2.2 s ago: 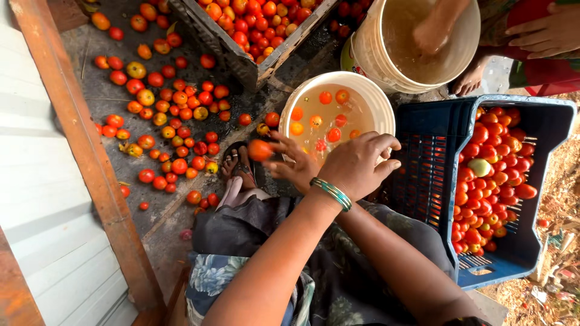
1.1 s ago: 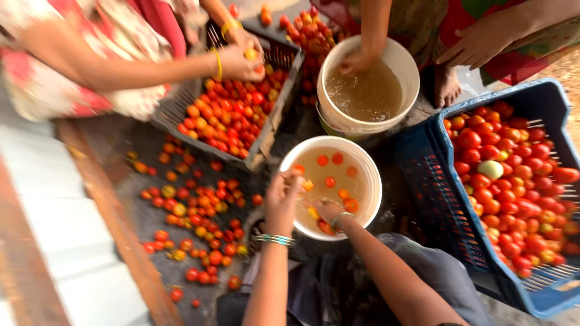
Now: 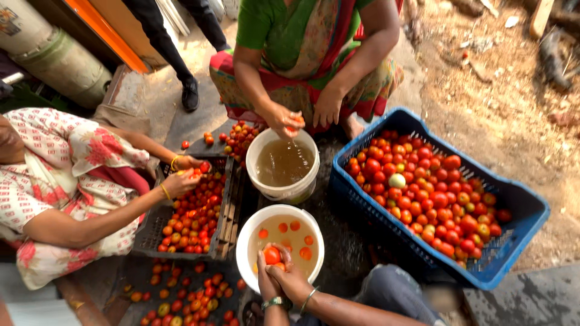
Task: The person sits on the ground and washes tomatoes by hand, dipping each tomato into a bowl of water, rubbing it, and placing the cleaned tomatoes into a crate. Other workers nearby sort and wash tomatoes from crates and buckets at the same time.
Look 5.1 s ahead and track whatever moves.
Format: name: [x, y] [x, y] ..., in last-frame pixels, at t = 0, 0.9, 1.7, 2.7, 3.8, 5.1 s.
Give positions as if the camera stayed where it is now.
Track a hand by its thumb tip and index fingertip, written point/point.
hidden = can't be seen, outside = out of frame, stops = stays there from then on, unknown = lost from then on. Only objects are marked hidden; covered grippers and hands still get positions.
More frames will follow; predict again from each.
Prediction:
handful of red and orange tomatoes: [274, 258] [262, 270] [266, 254] [266, 270] [274, 266] [269, 261]
left hand: [254, 249]/[271, 241] [245, 259]/[257, 255] [263, 240]/[281, 241] [247, 255]/[257, 252] [257, 250]/[266, 249] [258, 253]/[269, 243]
right hand: [267, 264]/[269, 241] [283, 221]/[279, 240] [263, 260]/[262, 247] [271, 241]/[287, 214] [284, 236]/[288, 206] [260, 271]/[260, 244]

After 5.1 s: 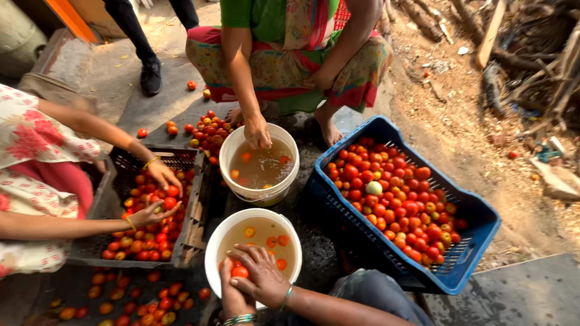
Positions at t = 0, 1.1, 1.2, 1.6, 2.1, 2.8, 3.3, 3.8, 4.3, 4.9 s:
handful of red and orange tomatoes: [238, 272] [250, 277] [246, 280] [226, 302] [233, 291] [252, 271] [264, 248] [253, 251] [349, 181] hidden
left hand: [225, 261]/[237, 251] [231, 267]/[241, 257] [227, 268]/[236, 262] [204, 290]/[217, 289] [213, 285]/[227, 283] [231, 260]/[246, 252] [236, 252]/[239, 240] [238, 254]/[243, 244] [199, 252]/[198, 243] [180, 268]/[182, 258]
right hand: [230, 285]/[230, 253] [247, 264]/[242, 253] [256, 242]/[257, 242] [271, 252]/[270, 247] [229, 270]/[234, 283] [250, 291]/[240, 244] [271, 239]/[255, 228] [253, 266]/[245, 235] [336, 194]/[343, 175] [272, 248]/[266, 233]

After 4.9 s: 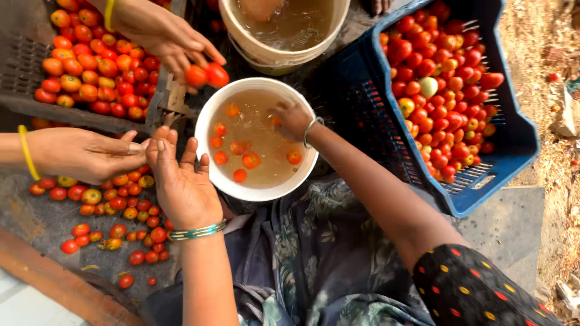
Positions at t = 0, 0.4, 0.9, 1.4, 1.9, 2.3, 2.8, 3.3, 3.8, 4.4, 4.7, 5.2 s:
handful of red and yellow-orange tomatoes: hidden hidden [267, 169] [264, 157] [253, 133] [228, 157] [198, 166] [194, 170] [209, 164] [214, 163] [221, 165] [231, 159]
left hand: [157, 146]/[158, 129] [152, 153]/[158, 137] [177, 141]/[186, 132] [191, 136]/[202, 129] [204, 132]/[212, 120] [208, 132]/[218, 121] [150, 152]/[183, 137] [150, 157]/[180, 144] [170, 147]/[197, 136] [175, 140]/[207, 136] [201, 138]/[217, 134] [264, 151]/[241, 149]
right hand: [270, 127]/[264, 107] [270, 175]/[279, 168] [256, 153]/[252, 166] [259, 136]/[247, 143] [258, 104]/[233, 111] [224, 148]/[211, 123] [224, 156]/[218, 141] [253, 144]/[253, 152] [277, 181]/[272, 177] [272, 147]/[255, 144] [275, 132]/[254, 141] [270, 148]/[251, 143]

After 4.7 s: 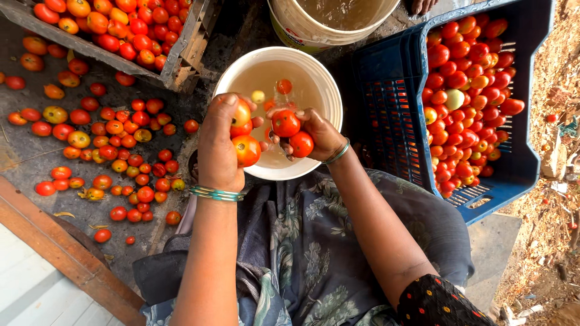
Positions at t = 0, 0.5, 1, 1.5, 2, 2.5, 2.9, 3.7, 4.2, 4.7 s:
handful of red and yellow-orange tomatoes: [241, 131] [251, 128] [249, 130] [252, 131] [221, 133] [225, 126] [223, 122] [301, 117] [461, 110] hidden
pair of red tomatoes: [293, 133] [290, 133] [280, 126] [283, 123] [283, 125] [282, 126] [277, 123] [326, 129] hidden hidden
left hand: [227, 97]/[243, 98] [289, 126]/[264, 120] [280, 135]/[257, 92] [276, 135]/[258, 92] [205, 95]/[214, 101] [191, 92]/[213, 92] [187, 94]/[209, 91] [312, 126]/[301, 82] [211, 75]/[203, 57] [168, 92]/[172, 79]
right hand: [297, 110]/[271, 115] [292, 126]/[271, 116] [280, 119]/[264, 103] [287, 105]/[272, 104] [273, 146]/[272, 139] [276, 112]/[258, 102] [279, 98]/[267, 104] [353, 100]/[314, 98] [493, 142]/[461, 98] [269, 127]/[256, 104]

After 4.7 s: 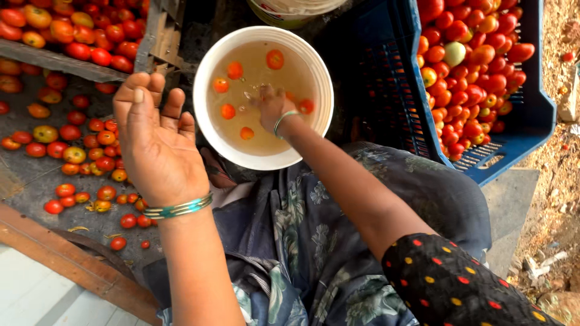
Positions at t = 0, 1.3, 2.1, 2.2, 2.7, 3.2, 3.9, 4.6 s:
handful of red and orange tomatoes: hidden [270, 118] [208, 127] [200, 128] [214, 131] [237, 127] [210, 112] [205, 115]
left hand: [133, 96]/[137, 80] [193, 95]/[201, 89] [193, 120]/[194, 98] [184, 119]/[186, 102] [216, 116]/[204, 93] [255, 104]/[226, 78] [198, 97]/[190, 73] [174, 100]/[189, 79]
right hand: [261, 114]/[243, 91] [263, 89]/[254, 112] [250, 119]/[239, 86] [255, 133]/[258, 126] [264, 98]/[261, 113] [272, 67]/[245, 70] [236, 142]/[238, 114] [278, 115]/[265, 98]

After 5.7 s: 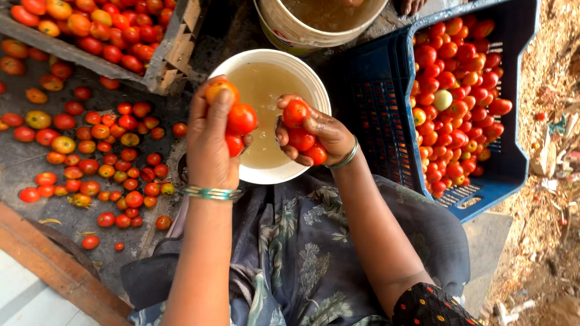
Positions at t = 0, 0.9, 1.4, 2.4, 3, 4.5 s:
handful of red and orange tomatoes: [231, 114] [325, 121] [486, 106] hidden hidden hidden
handful of red tomatoes: [302, 133] [339, 133] [488, 108] hidden hidden hidden
left hand: [222, 94]/[223, 83] [338, 119]/[323, 86] outside [362, 235]/[355, 203] [369, 260]/[363, 218] [179, 133]/[199, 126]
right hand: [292, 120]/[270, 103] [357, 106]/[338, 90] [530, 114]/[505, 84] [229, 164]/[235, 152] [249, 142]/[252, 145] [247, 94]/[258, 72]

